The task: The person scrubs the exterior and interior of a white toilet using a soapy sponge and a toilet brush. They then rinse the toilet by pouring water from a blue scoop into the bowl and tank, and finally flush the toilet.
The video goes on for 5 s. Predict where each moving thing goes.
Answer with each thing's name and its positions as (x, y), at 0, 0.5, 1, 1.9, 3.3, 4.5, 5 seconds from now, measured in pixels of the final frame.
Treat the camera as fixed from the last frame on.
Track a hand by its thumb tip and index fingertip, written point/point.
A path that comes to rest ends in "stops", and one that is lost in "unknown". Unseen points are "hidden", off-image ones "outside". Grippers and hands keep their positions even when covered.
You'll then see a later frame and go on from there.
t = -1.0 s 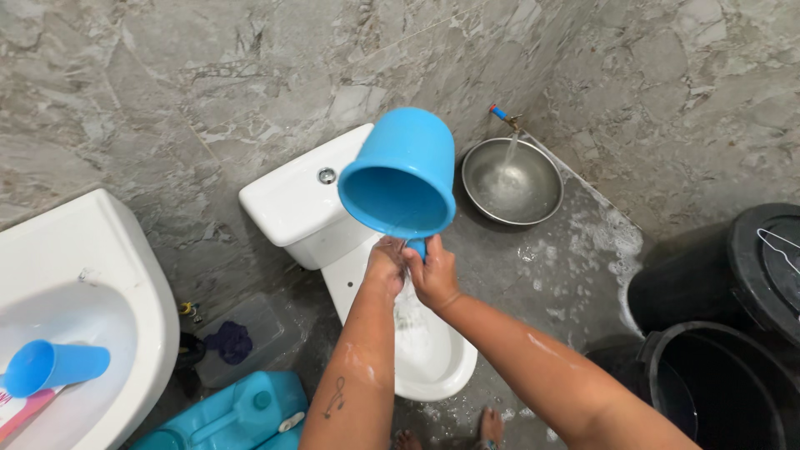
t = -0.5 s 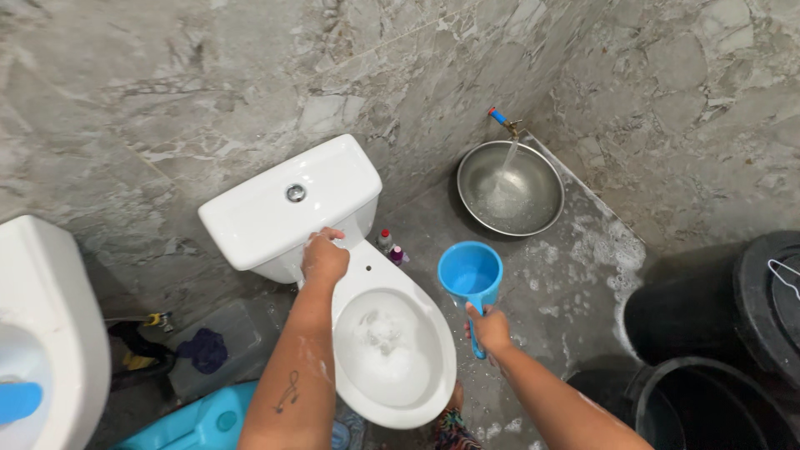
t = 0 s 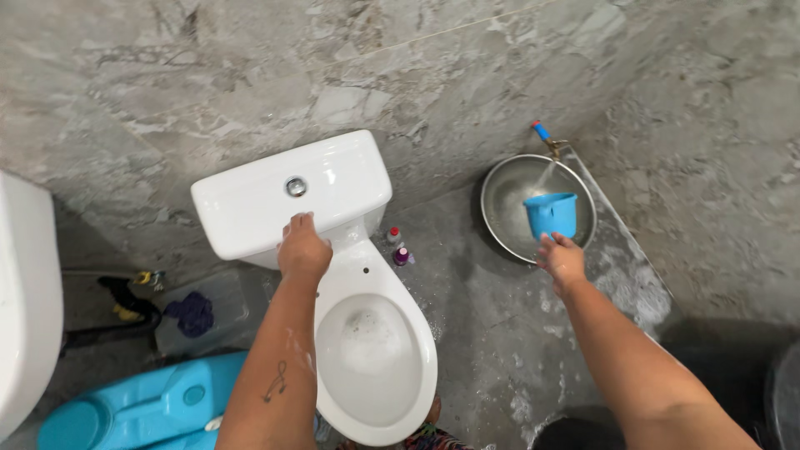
blue plastic water scoop: (551, 216) (560, 184) stops
left hand: (326, 242)/(309, 214) (330, 226)/(318, 186) (331, 226)/(321, 182) (329, 216)/(323, 176) (325, 214)/(325, 177) (335, 222)/(326, 180) (343, 221)/(327, 180)
right hand: (542, 237)/(547, 234) (399, 231)/(386, 197) (418, 211)/(382, 186) (402, 225)/(383, 178) (402, 230)/(383, 179) (415, 288)/(414, 237) (422, 371)/(434, 325)

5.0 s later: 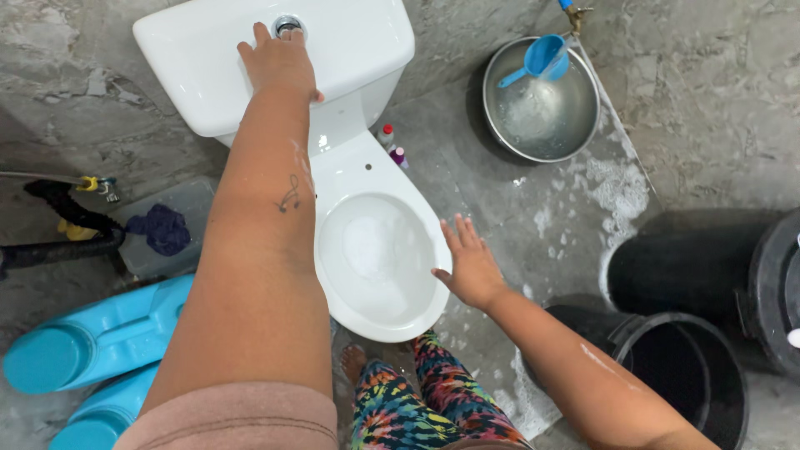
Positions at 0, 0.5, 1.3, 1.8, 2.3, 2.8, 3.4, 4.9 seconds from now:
left hand: (321, 101)/(293, 41) (329, 176)/(314, 118) (283, 413)/(263, 380) (313, 425)/(293, 396) (324, 430)/(302, 406) (319, 436)/(296, 410) outside/(244, 441) (334, 446)/(313, 416)
right hand: (435, 274)/(446, 221) (438, 327)/(451, 284) (464, 420)/(473, 373) (501, 430)/(505, 378) (512, 423)/(510, 369) (508, 449)/(529, 378) outside/(603, 383) outside/(498, 426)

